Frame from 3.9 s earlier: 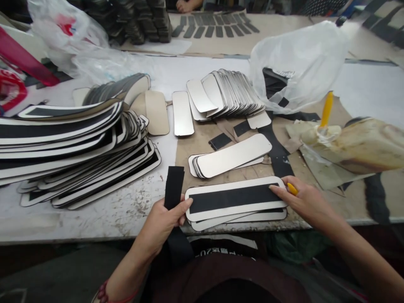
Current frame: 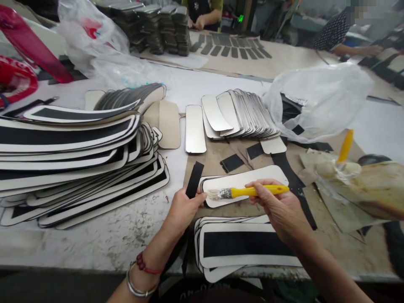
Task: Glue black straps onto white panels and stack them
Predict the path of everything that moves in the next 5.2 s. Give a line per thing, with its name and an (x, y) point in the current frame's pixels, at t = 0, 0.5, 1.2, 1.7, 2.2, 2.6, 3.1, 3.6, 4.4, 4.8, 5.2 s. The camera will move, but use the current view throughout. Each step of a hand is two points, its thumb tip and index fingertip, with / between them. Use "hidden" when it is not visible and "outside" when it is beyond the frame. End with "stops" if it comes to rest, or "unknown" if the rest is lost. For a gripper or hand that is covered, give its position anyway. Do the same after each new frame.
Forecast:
yellow-handled glue brush: (247, 192) (281, 183) (287, 189) (295, 180) (318, 182) (270, 198) (258, 198) (255, 199) (283, 199) (331, 214) hidden
right hand: (257, 185)/(252, 186) (287, 178)/(285, 180) (289, 186)/(283, 185) (298, 179)/(295, 177) (317, 183)/(313, 177) (261, 205)/(253, 197) (260, 198)/(254, 194) (267, 195)/(261, 194) (243, 209)/(257, 208) (301, 199)/(323, 232) unknown

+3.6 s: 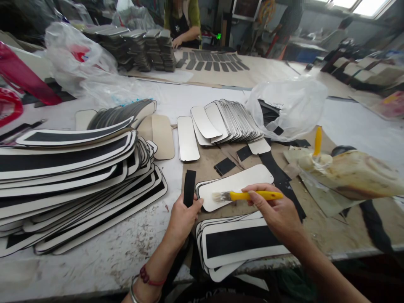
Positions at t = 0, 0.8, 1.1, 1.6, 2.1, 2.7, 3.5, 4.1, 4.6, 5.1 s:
yellow-handled glue brush: (246, 196) (262, 189) (296, 195) outside (325, 179) (220, 182) (213, 182) (212, 182) (214, 184) (268, 174)
bunch of black straps: (189, 190) hidden hidden hidden (182, 199) (189, 189) stops
single black strap: hidden hidden (267, 187) outside (322, 208) (240, 197) (236, 195) (236, 195) (237, 196) (233, 187)
right hand: (256, 190)/(251, 191) (232, 200)/(244, 199) (273, 187)/(292, 209) outside (303, 179)/(307, 189) (214, 188)/(221, 192) (209, 188)/(214, 190) (208, 188)/(212, 191) (213, 193)/(217, 190) (260, 176)/(266, 179)

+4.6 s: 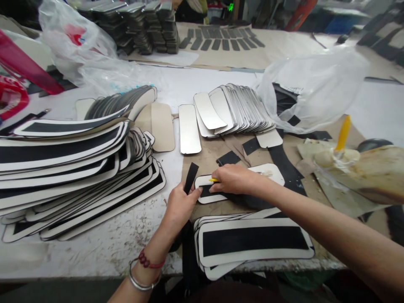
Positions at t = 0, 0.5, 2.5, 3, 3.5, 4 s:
yellow-handled glue brush: (215, 179) (277, 171) (303, 179) (331, 166) (331, 201) (333, 210)
bunch of black straps: (190, 180) (189, 181) (189, 181) (175, 183) (178, 191) (176, 196)
long white panel: (240, 183) (240, 183) (238, 185) (241, 186) (247, 194) (252, 198)
single black strap: (240, 194) (236, 184) (237, 185) (239, 186) (246, 193) (252, 197)
left hand: (202, 188)/(196, 192) (204, 187)/(195, 191) (206, 185)/(198, 186) (201, 190)/(187, 182) (199, 197)/(192, 200) (199, 202)/(195, 193)
right hand: (213, 189)/(219, 186) (267, 173)/(275, 177) (265, 172)/(268, 173) (314, 160)/(304, 171) (299, 178)/(294, 179) (301, 184)/(293, 181)

